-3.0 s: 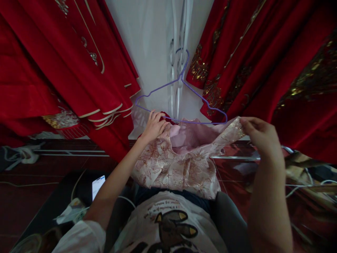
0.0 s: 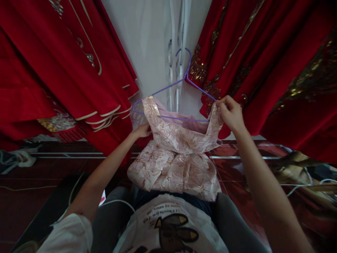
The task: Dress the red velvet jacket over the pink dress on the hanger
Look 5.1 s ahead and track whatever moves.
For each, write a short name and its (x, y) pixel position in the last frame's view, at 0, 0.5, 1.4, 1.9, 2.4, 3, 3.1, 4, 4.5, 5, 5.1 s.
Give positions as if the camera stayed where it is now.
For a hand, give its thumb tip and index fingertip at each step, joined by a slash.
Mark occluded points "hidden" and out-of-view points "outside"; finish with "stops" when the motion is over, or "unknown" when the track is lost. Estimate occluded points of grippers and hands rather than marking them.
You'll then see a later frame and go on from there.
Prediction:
pink brocade dress: (176, 153) (176, 152) (180, 156) (178, 172) stops
red velvet jacket: (145, 139) (145, 132) (160, 127) (161, 123) (158, 123) (163, 115) (163, 116) (167, 119) (175, 119) (177, 126) (178, 126)
left hand: (156, 130)/(153, 128) (147, 116)/(146, 118) (184, 99)/(180, 100) (164, 104)/(163, 104) (158, 102)/(158, 106) (157, 103)/(156, 105) (157, 103)/(156, 105) (159, 108)/(158, 108) (174, 131)/(175, 129) (176, 126)/(170, 126) (175, 127)/(171, 125)

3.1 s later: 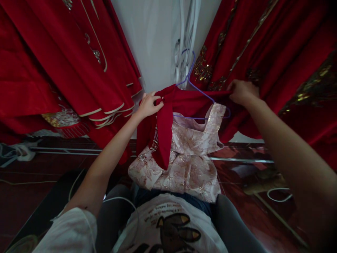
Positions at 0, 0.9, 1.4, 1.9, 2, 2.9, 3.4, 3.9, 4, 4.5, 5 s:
red velvet jacket: (167, 116) (172, 120) (180, 120) (183, 126) (183, 126) (184, 126) (185, 124) (185, 127) (186, 127) stops
left hand: (162, 103)/(160, 104) (164, 108)/(163, 108) (178, 131)/(178, 129) (180, 127)/(174, 126) (179, 127)/(175, 125) (182, 127)/(183, 124) (183, 125)/(183, 126) (184, 126)/(183, 127) (184, 126)/(184, 127) (186, 125)/(185, 127) (185, 119)/(183, 121)
right hand: (231, 96)/(228, 91) (185, 108)/(194, 114) (186, 117)/(192, 122) (184, 126)/(189, 123) (183, 128)/(188, 122) (188, 122)/(188, 118) (187, 123)/(187, 117) (186, 124)/(187, 117) (186, 124)/(187, 117) (188, 124)/(187, 116) (177, 142)/(190, 115)

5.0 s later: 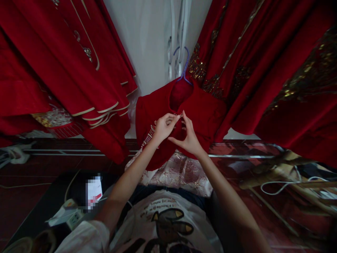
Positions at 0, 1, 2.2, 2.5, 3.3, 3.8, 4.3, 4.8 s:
left hand: (179, 117)/(177, 119) (159, 129)/(155, 126) (161, 130)/(160, 126) (161, 130)/(160, 126) (158, 129)/(156, 125) (158, 151)/(157, 146) (161, 154)/(164, 149) (164, 151)/(162, 147)
right hand: (171, 139)/(183, 112) (189, 127)/(191, 124) (165, 128)/(162, 120) (164, 128)/(161, 122) (168, 128)/(164, 127) (178, 147)/(177, 142) (178, 155)/(177, 149) (166, 147)/(164, 145)

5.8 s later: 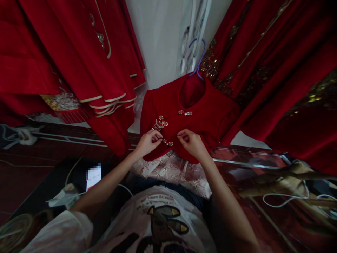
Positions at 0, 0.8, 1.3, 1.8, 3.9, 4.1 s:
pink brocade dress: (171, 170) (171, 170) (171, 170) (171, 170) (178, 149) (179, 150)
red velvet jacket: (184, 122) (184, 123) (185, 123) (185, 123) (189, 104) (193, 110)
left hand: (161, 140)/(162, 138) (167, 145)/(167, 146) (163, 125)/(166, 120) (170, 121)/(172, 122) (157, 91)/(153, 96) (154, 92)/(152, 97)
right hand: (179, 138)/(177, 137) (172, 147)/(172, 145) (176, 149)/(178, 147) (178, 151)/(178, 148) (219, 99)/(231, 104) (228, 99)/(231, 108)

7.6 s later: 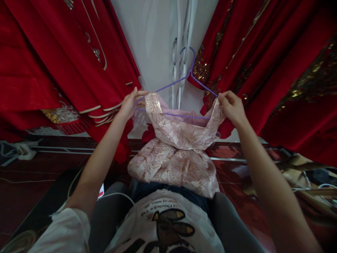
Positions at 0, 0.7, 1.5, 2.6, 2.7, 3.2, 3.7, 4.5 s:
pink brocade dress: (176, 149) (177, 149) (179, 149) (177, 164) stops
red velvet jacket: (149, 134) (144, 125) (157, 119) (164, 108) (165, 106) (172, 103) (178, 104) (177, 118)
left hand: (141, 93)/(146, 99) (145, 98)/(143, 101) (174, 79)/(173, 82) (166, 102)/(164, 101) (166, 102)/(164, 101) (164, 103)/(163, 102) (168, 107)/(165, 104) (179, 131)/(180, 132)
right hand: (219, 95)/(218, 101) (216, 95)/(217, 100) (215, 92)/(216, 101) (187, 97)/(193, 91) (193, 96)/(197, 91) (244, 102)/(241, 96) (201, 113)/(200, 109) (184, 125)/(187, 114)

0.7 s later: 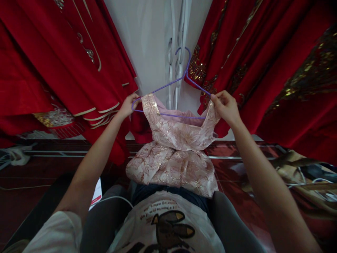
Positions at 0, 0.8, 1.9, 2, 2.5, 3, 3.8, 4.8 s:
pink brocade dress: (175, 150) (177, 151) (175, 165) stops
red velvet jacket: (141, 126) (153, 121) (161, 109) (163, 107) (169, 104) (176, 105) (175, 119) (176, 120)
left hand: (142, 99)/(140, 102) (171, 80)/(169, 83) (164, 103)/(162, 102) (163, 102)/(161, 102) (162, 104)/(160, 103) (165, 107)/(162, 105) (177, 131)/(178, 132) (174, 127)/(176, 120)
right hand: (213, 95)/(215, 100) (212, 92)/(213, 101) (185, 97)/(190, 91) (190, 96)/(194, 91) (241, 102)/(238, 96) (199, 113)/(198, 109) (182, 126)/(185, 115) (181, 117)/(179, 113)

